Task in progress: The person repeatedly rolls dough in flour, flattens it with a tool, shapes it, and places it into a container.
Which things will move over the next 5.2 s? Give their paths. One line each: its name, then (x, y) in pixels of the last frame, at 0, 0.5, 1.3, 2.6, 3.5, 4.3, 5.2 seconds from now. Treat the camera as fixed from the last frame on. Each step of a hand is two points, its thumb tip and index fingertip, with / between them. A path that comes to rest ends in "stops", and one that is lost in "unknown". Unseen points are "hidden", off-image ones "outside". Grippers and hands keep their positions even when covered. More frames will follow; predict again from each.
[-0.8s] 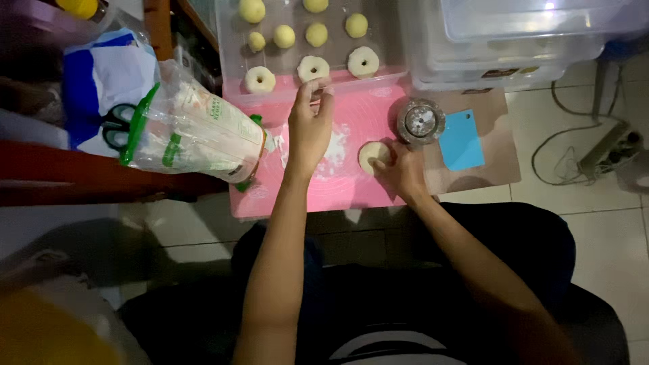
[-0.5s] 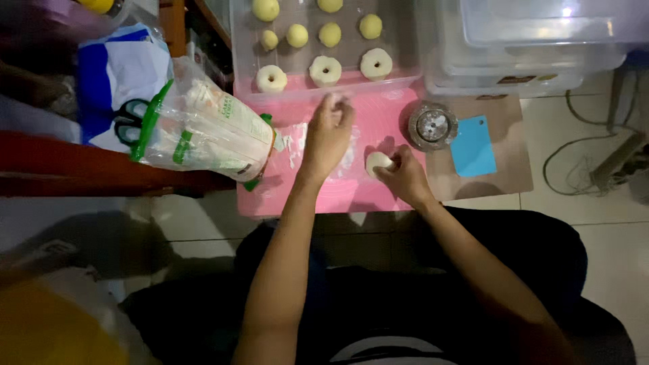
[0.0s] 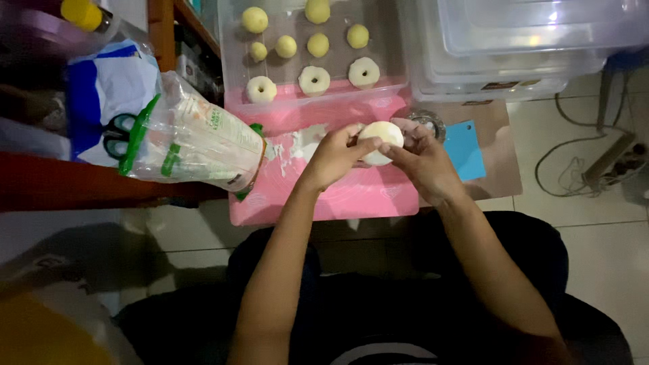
flattened pale dough piece: (380, 142) (381, 139) (388, 146) (371, 124) (356, 132) stops
left hand: (381, 140)/(379, 132) (379, 129)/(377, 124) (376, 121)/(384, 128) (384, 136)/(364, 126) (330, 101)/(331, 103) (330, 99)/(347, 120) (328, 104)/(347, 125)
right hand: (382, 146)/(389, 122) (379, 140)/(377, 146) (389, 145)/(387, 147) (395, 126)/(386, 119) (358, 95)/(332, 137) (364, 94)/(338, 120) (376, 95)/(339, 121)

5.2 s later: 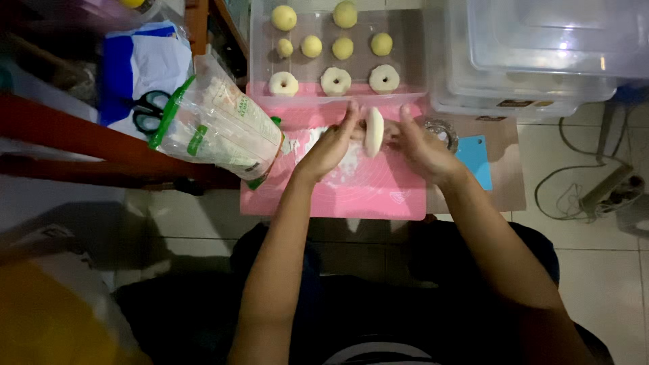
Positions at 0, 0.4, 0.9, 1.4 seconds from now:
flattened pale dough piece: (373, 132) (379, 132) (389, 120) (381, 87)
left hand: (354, 104)/(365, 127) (342, 93)/(354, 114) (370, 104)/(375, 119) (318, 89)/(327, 95)
right hand: (402, 99)/(359, 122) (381, 118)/(366, 132) (380, 118)/(385, 123) (376, 82)/(377, 90)

